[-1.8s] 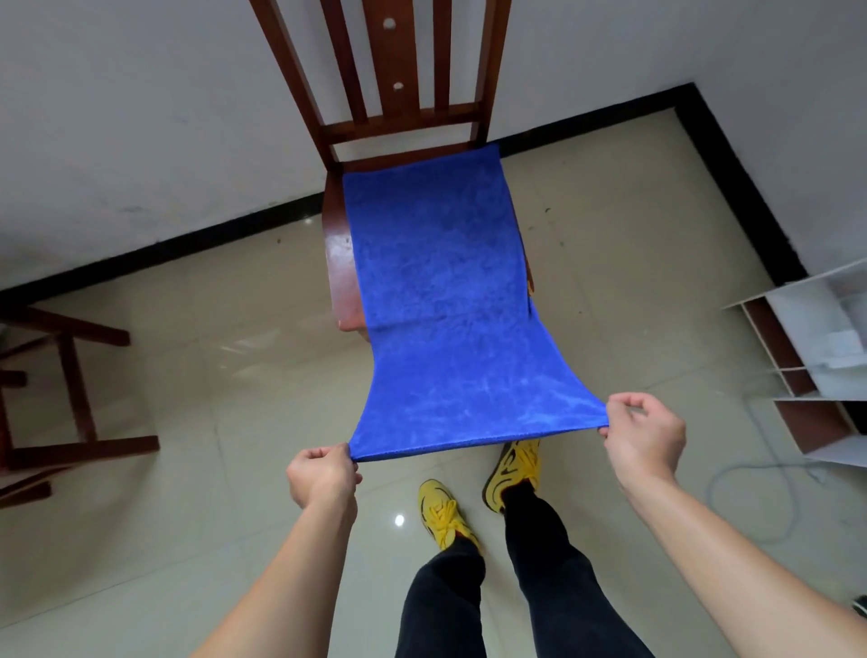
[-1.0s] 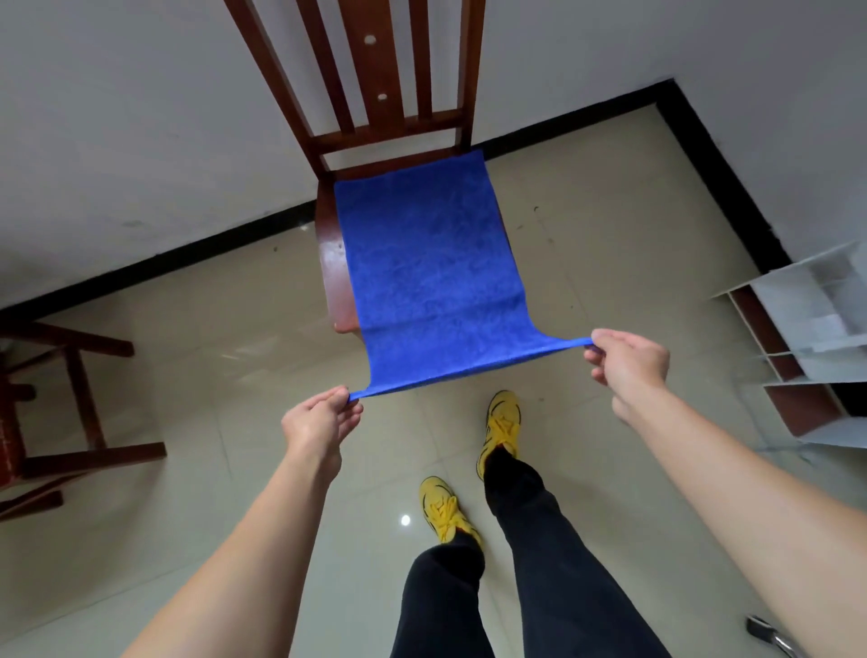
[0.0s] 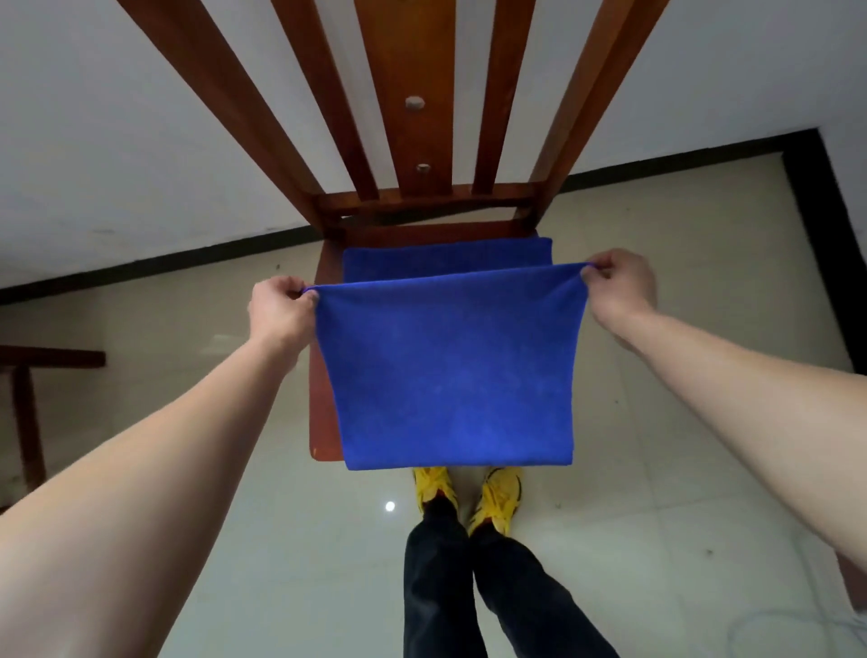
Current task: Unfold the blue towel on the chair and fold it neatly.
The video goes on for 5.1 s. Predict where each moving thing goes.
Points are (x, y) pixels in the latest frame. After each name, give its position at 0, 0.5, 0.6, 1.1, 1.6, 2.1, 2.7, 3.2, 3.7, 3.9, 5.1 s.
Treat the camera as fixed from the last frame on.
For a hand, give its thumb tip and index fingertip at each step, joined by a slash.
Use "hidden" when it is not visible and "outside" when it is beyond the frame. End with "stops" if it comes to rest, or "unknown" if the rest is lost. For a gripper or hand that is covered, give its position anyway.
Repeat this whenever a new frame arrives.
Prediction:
blue towel: (452, 360) (452, 352) (453, 352) (454, 351) (454, 351) (454, 351) (432, 382) (407, 442) (415, 391) (417, 381) (416, 377)
left hand: (310, 286)/(317, 288) (340, 250)/(346, 249) (340, 251)/(344, 248) (336, 259)/(333, 250) (391, 310)/(372, 280) (368, 457)/(326, 473) (332, 476)/(330, 476) (273, 522)/(271, 523) (291, 370)/(298, 372) (300, 347)/(309, 348) (381, 397)/(372, 367)
right hand: (591, 265)/(584, 265) (561, 236)/(561, 235) (564, 235)/(563, 234) (553, 240)/(562, 232) (500, 300)/(504, 269) (544, 425)/(559, 431) (536, 466)/(546, 474) (550, 502)/(559, 504) (530, 347)/(528, 354) (522, 324)/(521, 329) (444, 396)/(453, 359)

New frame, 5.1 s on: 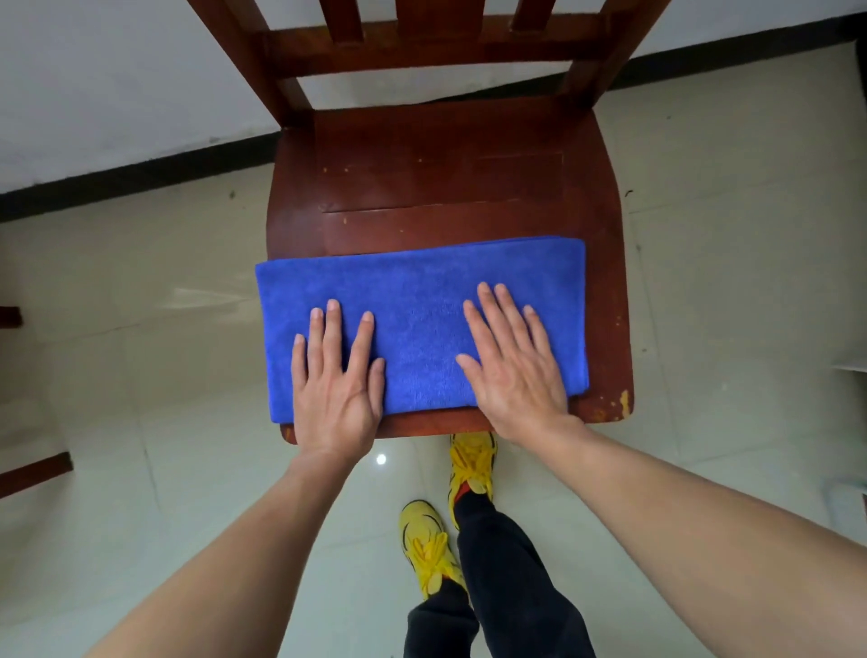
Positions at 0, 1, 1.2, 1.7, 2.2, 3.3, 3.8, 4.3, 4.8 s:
blue towel: (424, 328) (426, 327) (477, 319) (416, 314) (406, 319) (415, 323) (451, 310) (460, 296) (455, 323)
left hand: (377, 358)/(360, 316) (375, 371)/(353, 330) (394, 357)/(373, 307) (317, 389)/(307, 373) (256, 401)/(250, 383) (391, 323)/(393, 282) (405, 268)/(459, 182) (389, 252)/(415, 224) (401, 352)/(380, 337)
right hand: (464, 353)/(475, 302) (527, 285)/(539, 286) (596, 273)/(598, 275) (426, 264)/(452, 254) (323, 310)/(357, 290) (458, 327)/(493, 327) (514, 326)/(526, 313) (541, 292)/(536, 257) (522, 377)/(519, 344)

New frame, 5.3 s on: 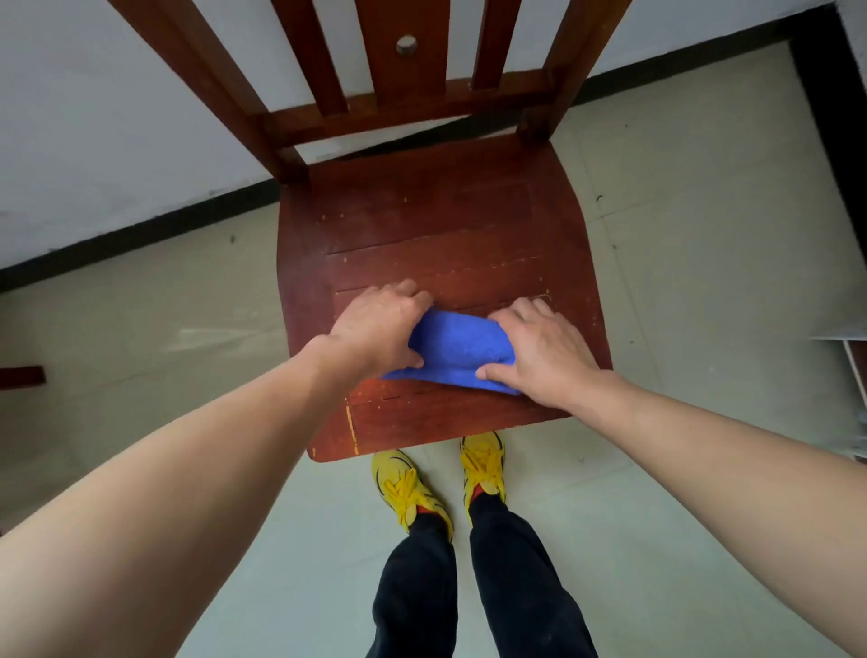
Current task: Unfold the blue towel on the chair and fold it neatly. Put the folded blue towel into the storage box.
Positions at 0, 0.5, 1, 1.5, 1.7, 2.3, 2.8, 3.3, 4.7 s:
blue towel: (455, 349) (539, 476) hidden hidden hidden hidden hidden hidden outside
left hand: (417, 355)/(420, 308) (410, 517)/(452, 457) unknown
right hand: (477, 366)/(490, 316) (615, 547)/(601, 465) unknown

